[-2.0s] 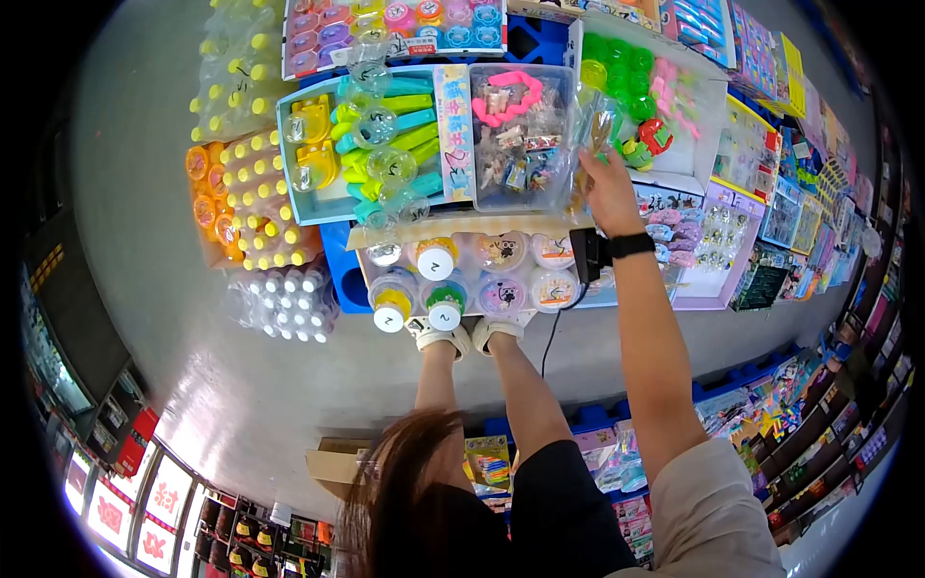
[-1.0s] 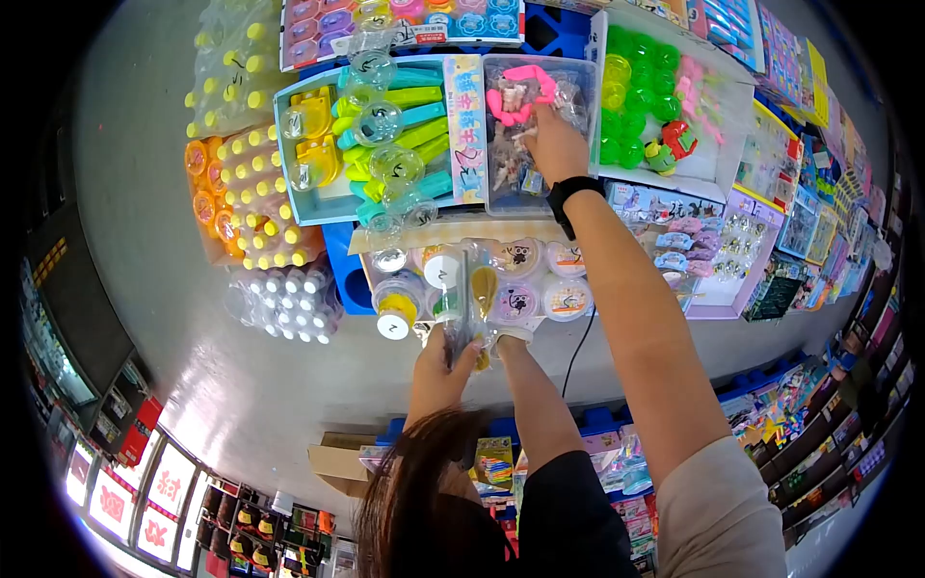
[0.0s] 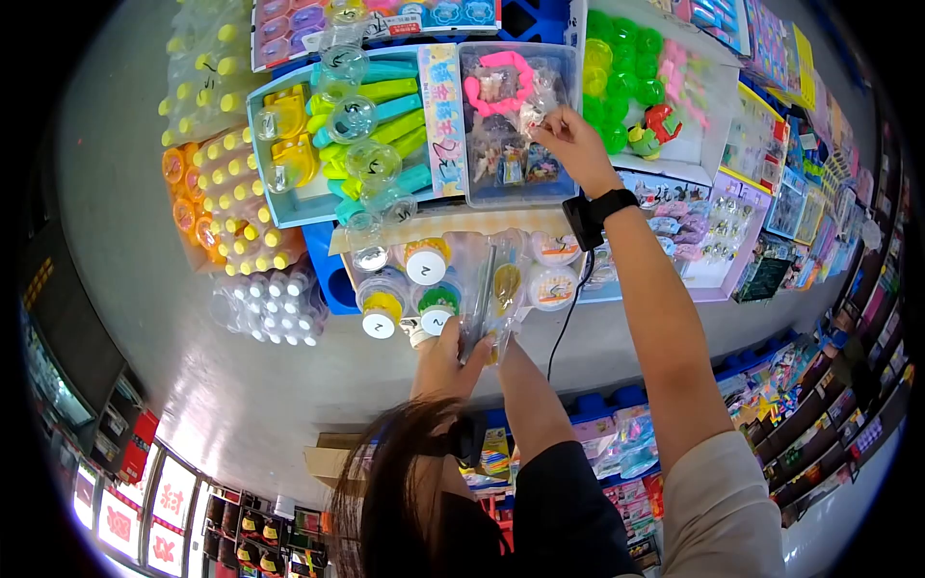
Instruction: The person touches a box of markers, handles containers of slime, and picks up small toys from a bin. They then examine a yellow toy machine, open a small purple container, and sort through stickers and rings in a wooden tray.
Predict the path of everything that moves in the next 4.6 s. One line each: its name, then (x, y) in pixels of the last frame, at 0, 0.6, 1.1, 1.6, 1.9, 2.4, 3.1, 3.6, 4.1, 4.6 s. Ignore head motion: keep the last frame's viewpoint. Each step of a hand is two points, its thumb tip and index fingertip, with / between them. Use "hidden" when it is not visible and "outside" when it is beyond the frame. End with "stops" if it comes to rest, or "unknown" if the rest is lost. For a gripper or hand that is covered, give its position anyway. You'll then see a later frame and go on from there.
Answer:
small bagged beige toy figure: (533, 117) (534, 128) (556, 138) (549, 138) (539, 146) (523, 140) (505, 130) (501, 120) (509, 127) (508, 132)
right hand: (533, 136)/(552, 133) (540, 123)/(532, 102) (546, 122)/(516, 122) (550, 121)/(538, 128) (543, 135)/(534, 129) (520, 125)/(517, 115) (511, 129)/(508, 131) (502, 116)/(505, 117) (506, 120)/(507, 119) (496, 143)/(512, 119)

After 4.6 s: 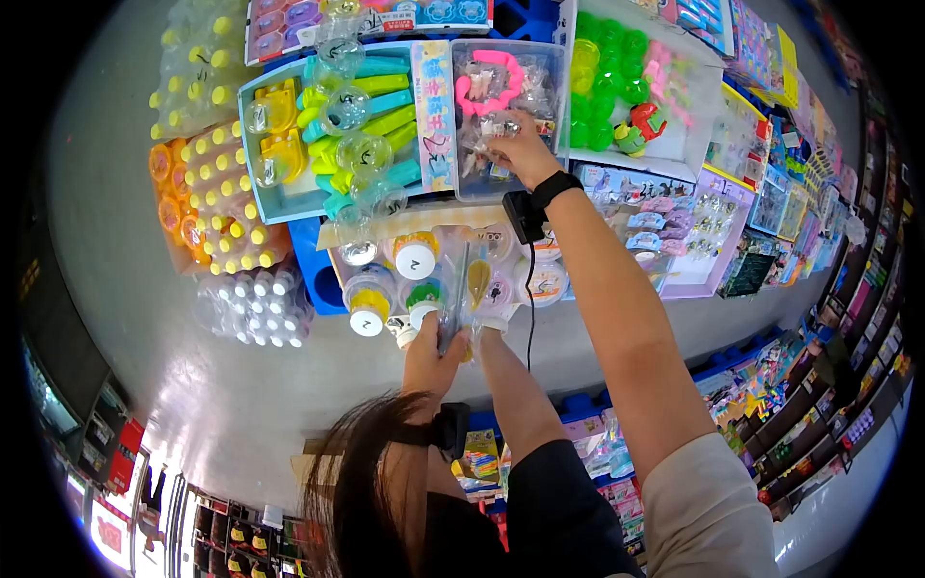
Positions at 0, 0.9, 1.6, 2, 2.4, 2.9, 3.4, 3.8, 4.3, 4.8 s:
clear packet with gold spoon: (470, 292) (451, 249) (453, 226) (442, 243) (440, 241) (550, 97) (533, 111) (539, 104) stops
left hand: (465, 334)/(450, 323) (461, 286)/(453, 267) (464, 275)/(446, 258) (444, 288)/(433, 276) (441, 288)/(436, 271) (440, 305)/(438, 288) (464, 315)/(462, 297) (465, 317)/(463, 299) (455, 320)/(457, 304) (454, 323)/(457, 307)
right hand: (486, 139)/(501, 116) (490, 155)/(498, 138) (456, 248)/(446, 243) (445, 270)/(447, 271) (438, 273)/(439, 273) (532, 108)/(537, 110) (519, 130)/(548, 117) (489, 170)/(506, 138) (504, 151)/(510, 141) (502, 151)/(504, 144)

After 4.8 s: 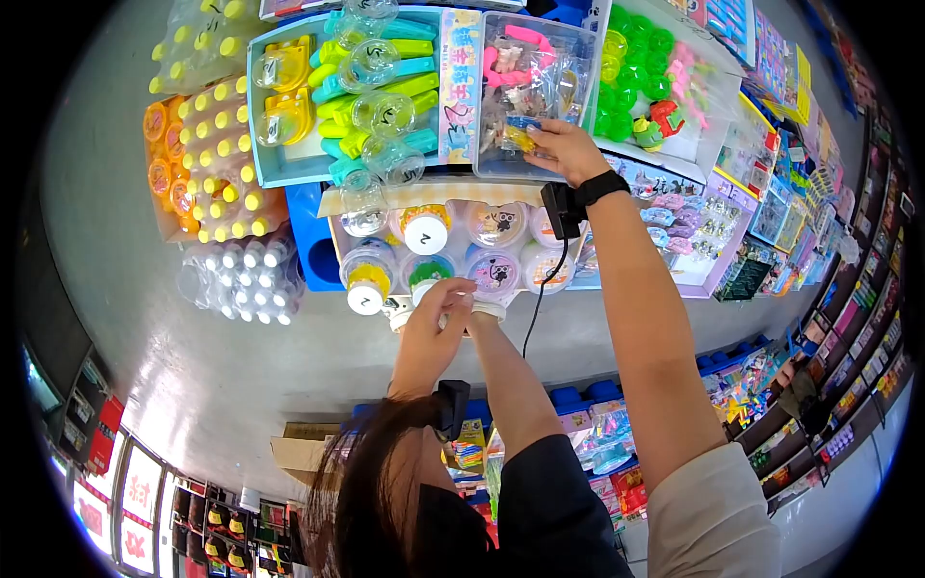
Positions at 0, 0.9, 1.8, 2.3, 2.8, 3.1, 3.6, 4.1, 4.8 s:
clear packet with gold spoon: (561, 92) (561, 92) (561, 92) (562, 92) (564, 92) (556, 99) (549, 101) (504, 89) (557, 103)
left hand: (466, 303)/(470, 286) (464, 305)/(464, 288) (513, 276)/(515, 260) (516, 271)/(515, 255) (522, 252)/(521, 238) (545, 139)/(530, 123) (546, 123)/(527, 115) (502, 103)/(480, 90) (542, 111)/(532, 102)
right hand: (526, 129)/(525, 124) (504, 107)/(497, 86) (530, 131)/(519, 132) (552, 90)/(556, 58) (547, 104)/(587, 78) (540, 143)/(546, 127) (550, 153)/(541, 129) (540, 142)/(559, 121) (589, 249)/(583, 225)

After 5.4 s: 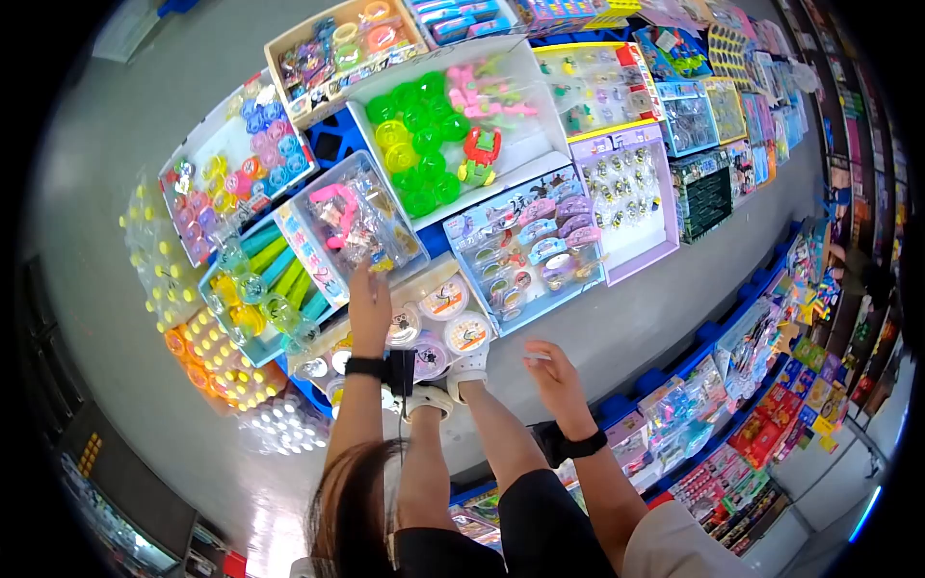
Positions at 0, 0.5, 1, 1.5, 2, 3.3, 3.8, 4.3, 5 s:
yellow toy machine with clear dome: (249, 321) (249, 321) (249, 321) (249, 321) (249, 321) (240, 330) (210, 440) (235, 454) (261, 437)
left hand: (383, 277)/(369, 258) (458, 411)/(455, 403) (367, 545)/(359, 550) (330, 567)/(328, 561) outside (259, 542)/(257, 534) (170, 464)/(175, 441) (205, 458)/(219, 445) (231, 449)/(241, 432)
right hand: (531, 362)/(530, 345) (554, 392)/(550, 388) (566, 435)/(559, 417) (520, 500)/(513, 487) (400, 493)/(400, 483) (231, 357)/(232, 335) (205, 461)/(181, 423) (212, 465)/(201, 437) (250, 458)/(251, 434)

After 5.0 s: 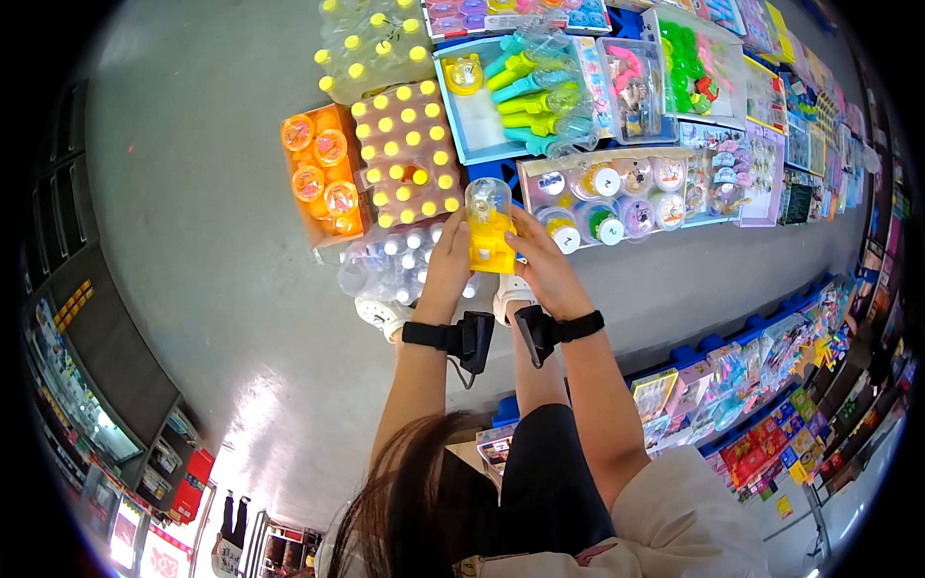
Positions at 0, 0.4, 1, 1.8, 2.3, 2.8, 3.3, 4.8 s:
yellow toy machine with clear dome: (490, 227) (495, 216) (494, 217) (488, 222) (492, 198) (473, 120) (493, 124) (479, 121)
left hand: (463, 220)/(470, 209) (467, 218)/(476, 198) (467, 232)/(470, 202) (464, 236)/(463, 208) (468, 225)/(456, 201) (369, 291)/(377, 271) (371, 286)/(363, 272) (158, 493)/(149, 426)
right hand: (509, 233)/(505, 208) (518, 219)/(508, 198) (516, 221)/(504, 202) (510, 226)/(500, 207) (485, 200)/(500, 156) (471, 111)/(490, 94) (489, 131)/(517, 122) (487, 369)/(480, 362)

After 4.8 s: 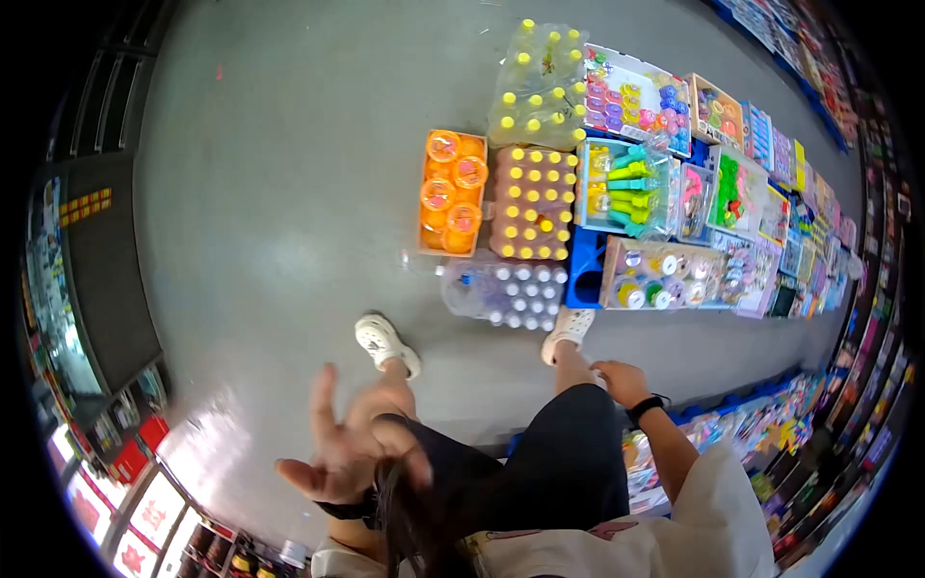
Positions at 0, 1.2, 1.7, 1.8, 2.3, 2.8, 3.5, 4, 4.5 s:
right hand: (600, 372)/(592, 368) (467, 417)/(456, 422) (498, 80)/(449, 118) (478, 49)/(448, 70) outside outside outside outside outside

